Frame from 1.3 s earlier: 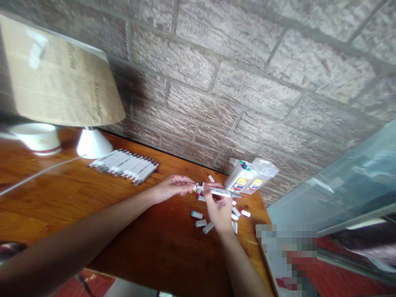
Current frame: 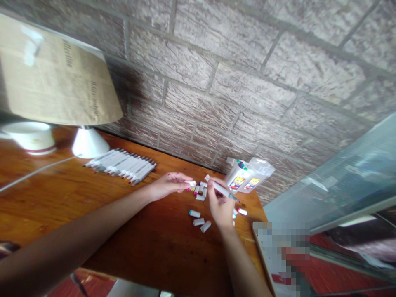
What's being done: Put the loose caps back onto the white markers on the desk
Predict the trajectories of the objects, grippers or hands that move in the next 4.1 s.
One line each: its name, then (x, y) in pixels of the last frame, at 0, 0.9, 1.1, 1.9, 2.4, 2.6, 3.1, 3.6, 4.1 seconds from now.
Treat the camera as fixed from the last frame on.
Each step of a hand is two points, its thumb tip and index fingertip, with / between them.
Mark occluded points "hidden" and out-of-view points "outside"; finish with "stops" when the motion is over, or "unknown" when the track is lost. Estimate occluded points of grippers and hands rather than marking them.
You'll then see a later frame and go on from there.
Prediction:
white marker with red tip: (223, 191) (218, 185) (216, 184) (226, 187) (221, 190) (217, 189) (223, 190) (221, 189) (225, 191)
white cap with yellow end: (192, 183) (186, 174) (186, 171) (190, 189) stops
left hand: (191, 186)/(192, 182) (188, 173)/(189, 176) (186, 171)/(190, 174) (195, 196)/(196, 194) (195, 193)/(195, 191) stops

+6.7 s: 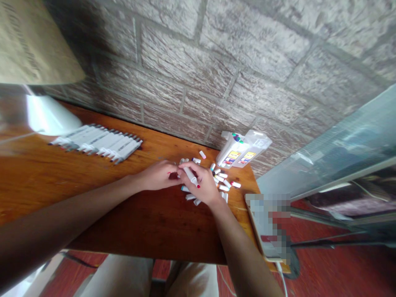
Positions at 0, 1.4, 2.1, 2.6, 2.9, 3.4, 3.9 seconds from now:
white marker with red tip: (191, 177) (206, 167) (219, 162) (215, 162) (207, 168) (188, 187) hidden
left hand: (184, 181)/(177, 184) (185, 184)/(182, 184) (185, 179)/(189, 181) (181, 159)/(177, 166) (182, 153)/(175, 165) (186, 179)/(187, 179) unknown
right hand: (181, 173)/(178, 169) (193, 162)/(190, 162) (206, 156)/(202, 162) (207, 153)/(199, 164) (200, 159)/(194, 174) (178, 187)/(176, 194) (210, 160)/(192, 169)

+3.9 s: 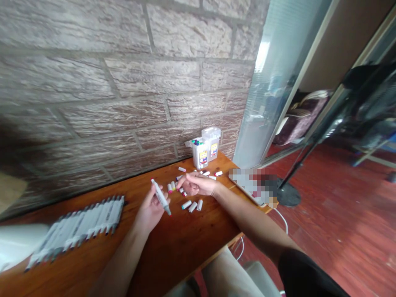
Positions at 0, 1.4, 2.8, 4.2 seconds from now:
white marker with red tip: hidden (161, 188) (165, 191) (168, 193)
right hand: (186, 176)/(179, 190) (195, 175)/(195, 174) (191, 181)/(191, 181) (184, 193)/(181, 188)

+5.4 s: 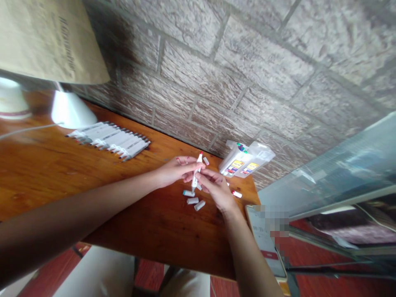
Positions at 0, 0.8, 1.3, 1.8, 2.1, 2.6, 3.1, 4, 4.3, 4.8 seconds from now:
white marker with red tip: (197, 172) (222, 171) (232, 173) (228, 171) (226, 173) (233, 171) (231, 175) (242, 176) (227, 178) (224, 176)
white cap with teal end: (188, 193) (192, 184) (197, 170) (194, 166) (194, 168) (199, 171) (196, 170) stops
left hand: (204, 166)/(206, 170) (194, 188)/(195, 189) (199, 174)/(200, 171) (197, 171)/(199, 168) (198, 173)/(200, 169) (200, 176)/(202, 172) (198, 174)/(198, 170) (197, 170)/(197, 164) (197, 170)/(198, 165) (196, 172)/(198, 168)
right hand: (194, 177)/(192, 178) (227, 160)/(222, 167) (218, 164)/(216, 164) (218, 163)/(212, 166) (213, 166)/(210, 166) (225, 164)/(221, 165) (221, 166)/(215, 167) (229, 164)/(225, 166) (214, 168)/(209, 169) (211, 169)/(206, 170)

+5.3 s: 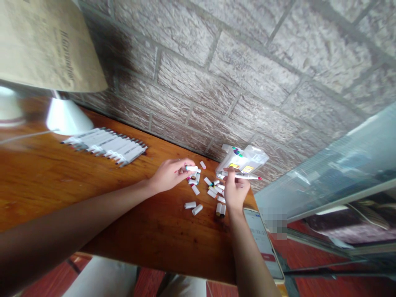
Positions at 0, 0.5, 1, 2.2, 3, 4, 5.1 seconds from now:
white marker with red tip: (241, 176) (231, 176) (229, 176) (227, 175) (233, 174) (229, 174) (228, 173)
white cap with teal end: (192, 168) (193, 177) (193, 182) (194, 188) (198, 182) (197, 184) (192, 159)
left hand: (193, 173)/(194, 168) (195, 181)/(197, 177) (195, 185)/(197, 184) (193, 193)/(195, 191) (194, 188)/(194, 184) (196, 190)/(192, 184) (193, 157)/(188, 160)
right hand: (229, 167)/(222, 171) (219, 168)/(213, 174) (217, 169)/(212, 173) (216, 167)/(209, 173) (226, 165)/(216, 169) (226, 164)/(216, 170) (221, 166)/(212, 181)

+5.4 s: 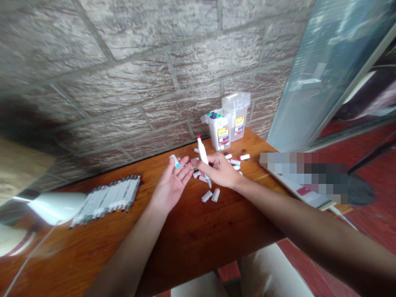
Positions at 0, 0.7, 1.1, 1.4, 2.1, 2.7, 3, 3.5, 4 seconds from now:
white marker with red tip: (204, 158) (199, 166) (195, 178) (192, 187) (194, 188) (196, 182) (201, 169) (208, 159) (209, 157)
white cap with teal end: (175, 162) (177, 162) (179, 162) (188, 165) (193, 169) (186, 194) (182, 219) (179, 230) (176, 201)
left hand: (173, 157)/(180, 159) (174, 158)/(179, 159) (177, 154)/(184, 162) (186, 158)/(191, 167) (189, 161)/(195, 170) (181, 157)/(194, 168) (187, 163)/(194, 174) (191, 223)/(195, 211) (188, 200)/(189, 192)
right hand: (191, 163)/(204, 176) (190, 171)/(202, 181) (188, 188)/(203, 193) (189, 199)/(201, 202) (189, 202)/(201, 203) (185, 192)/(203, 198) (185, 173)/(201, 186) (193, 155)/(206, 172) (195, 153)/(208, 168)

